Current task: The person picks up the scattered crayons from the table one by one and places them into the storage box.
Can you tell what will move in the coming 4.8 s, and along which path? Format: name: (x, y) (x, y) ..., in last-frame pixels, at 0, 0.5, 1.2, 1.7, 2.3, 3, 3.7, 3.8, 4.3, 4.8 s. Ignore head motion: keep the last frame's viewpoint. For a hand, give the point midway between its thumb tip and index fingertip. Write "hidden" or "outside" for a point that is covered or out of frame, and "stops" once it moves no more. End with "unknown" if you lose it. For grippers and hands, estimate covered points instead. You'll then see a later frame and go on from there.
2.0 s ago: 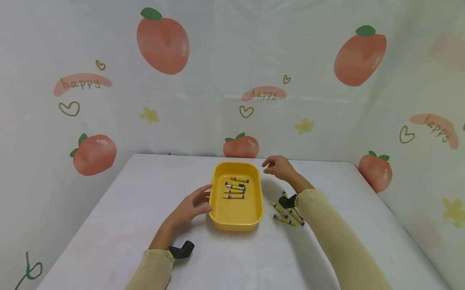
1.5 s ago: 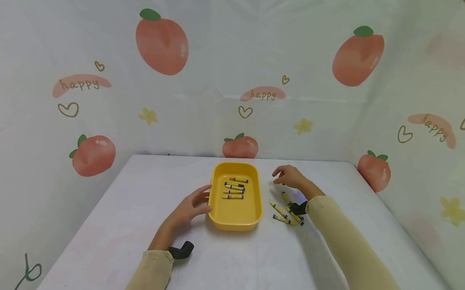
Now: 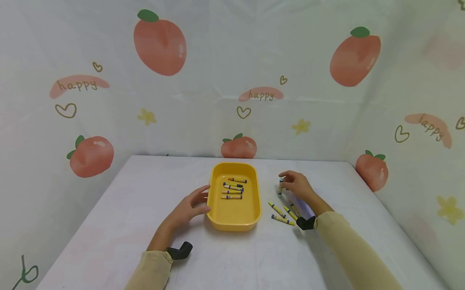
green crayon with yellow wrapper: (280, 187) (279, 188) (277, 186) (270, 177) (256, 169) (245, 170) (231, 180) stops
right hand: (279, 181) (278, 181) (275, 182) (267, 172) (252, 165) (239, 166) (234, 168) (235, 167) (245, 166) (256, 172)

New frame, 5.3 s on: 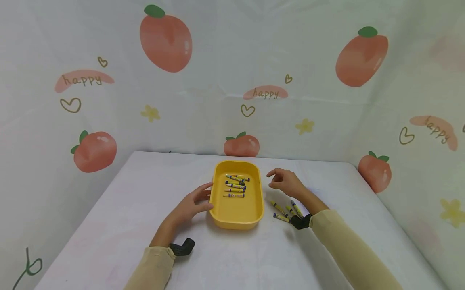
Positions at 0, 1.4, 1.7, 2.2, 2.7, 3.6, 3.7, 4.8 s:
lime crayon with yellow wrapper: (279, 209) (277, 206) (277, 197) (275, 186) (268, 177) (249, 166) (248, 165) (238, 164)
right hand: (267, 182) (271, 200) (271, 194) (271, 184) (265, 174) (243, 163) (242, 163) (234, 166)

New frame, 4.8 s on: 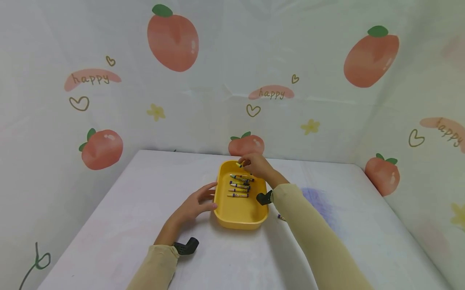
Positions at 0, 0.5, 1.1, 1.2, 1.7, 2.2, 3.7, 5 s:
lime crayon with yellow wrapper: (243, 164) (241, 181) (241, 181) (241, 181) (241, 182) stops
right hand: (239, 166) (243, 167) (236, 176) (235, 177) (234, 180) (234, 176) (270, 183) (294, 205)

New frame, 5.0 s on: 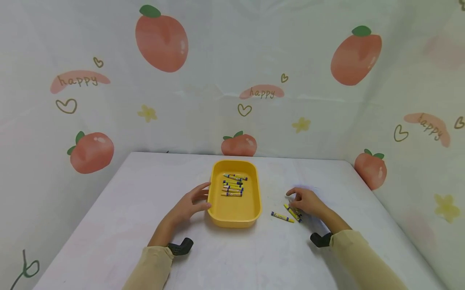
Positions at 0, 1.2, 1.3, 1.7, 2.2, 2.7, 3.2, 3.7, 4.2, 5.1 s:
blue crayon with yellow wrapper: (295, 209) (288, 196) (287, 195) (279, 189) (266, 184) (253, 183) (240, 183) (232, 186) (230, 191) (230, 197)
right hand: (287, 202) (285, 193) (284, 192) (278, 187) (264, 182) (249, 182) (233, 184) (227, 187) (226, 191) (231, 184)

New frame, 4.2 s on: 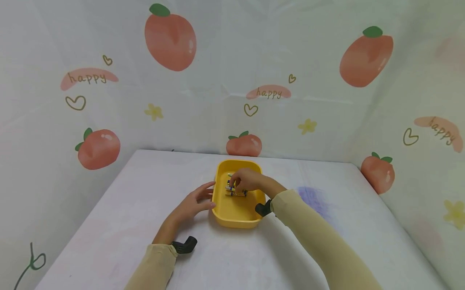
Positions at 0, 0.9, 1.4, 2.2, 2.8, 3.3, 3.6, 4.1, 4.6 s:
yellow crayon with yellow wrapper: (296, 216) (296, 216) (296, 216) (296, 216) (296, 216) (295, 215) (294, 213) (288, 202) (277, 190)
right hand: (231, 191) (236, 184) (249, 181) (274, 194) (284, 208) (286, 210) (285, 208) (282, 198) (272, 185)

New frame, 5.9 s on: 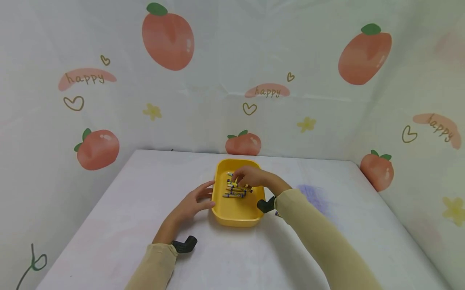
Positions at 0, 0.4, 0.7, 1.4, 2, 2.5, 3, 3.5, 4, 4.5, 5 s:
yellow crayon with yellow wrapper: (241, 187) (236, 190) (235, 191) stops
dark-ended crayon with yellow wrapper: (286, 217) (286, 217) (286, 217) (286, 217) (286, 217) (286, 217) (286, 217) (286, 217) (286, 216) (284, 212) (280, 195)
right hand: (233, 185) (228, 189) (226, 190) (232, 182) (248, 178) (264, 186) (271, 199) (275, 210) (273, 213) (275, 207) (273, 191)

